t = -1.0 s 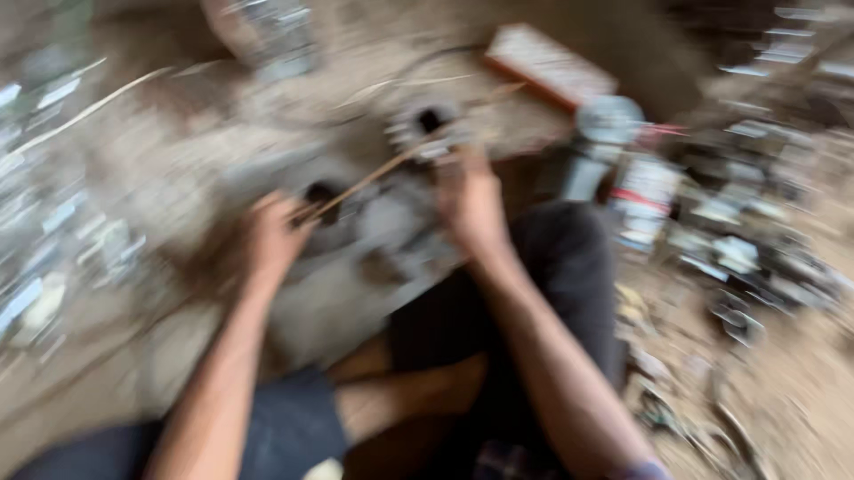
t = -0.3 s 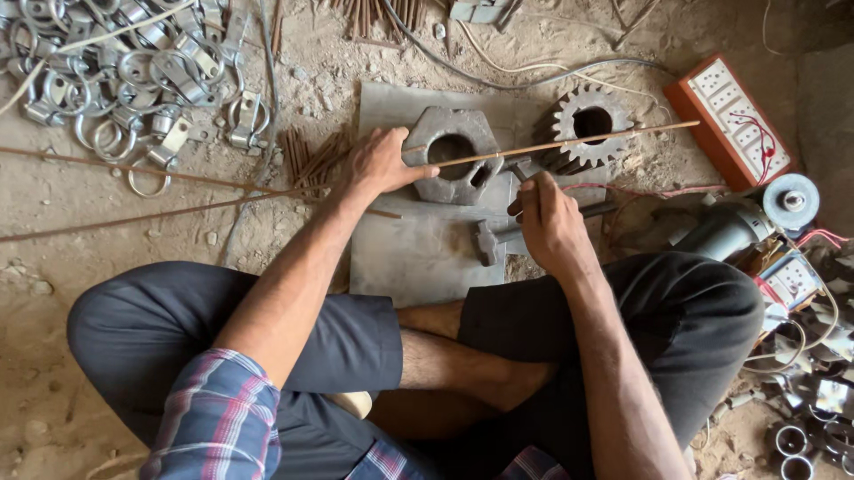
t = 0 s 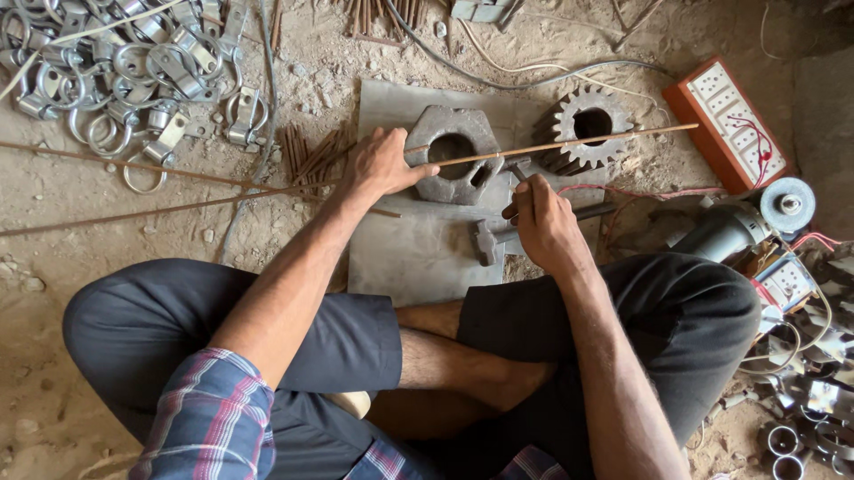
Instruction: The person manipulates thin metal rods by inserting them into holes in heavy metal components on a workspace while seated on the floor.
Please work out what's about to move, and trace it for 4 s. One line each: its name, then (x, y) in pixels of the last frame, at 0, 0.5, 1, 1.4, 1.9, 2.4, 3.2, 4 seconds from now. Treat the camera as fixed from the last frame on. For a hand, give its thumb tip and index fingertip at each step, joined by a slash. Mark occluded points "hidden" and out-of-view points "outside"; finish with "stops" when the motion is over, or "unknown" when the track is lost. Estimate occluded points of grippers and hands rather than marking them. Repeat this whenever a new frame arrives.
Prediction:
long thin rusty metal rod: (444, 163) (443, 164) (438, 173) (435, 150) (438, 151) (449, 150) stops
short rusty rod piece: (415, 149) (418, 152) (413, 154) (414, 146) (410, 133) (441, 134) (434, 147) (432, 155)
left hand: (435, 172)/(397, 146) (435, 176)/(397, 154) (429, 184)/(398, 151) (428, 160)/(399, 151) (426, 149)/(398, 135) (445, 137)/(455, 135) (443, 146)/(445, 138) (441, 154)/(446, 145)

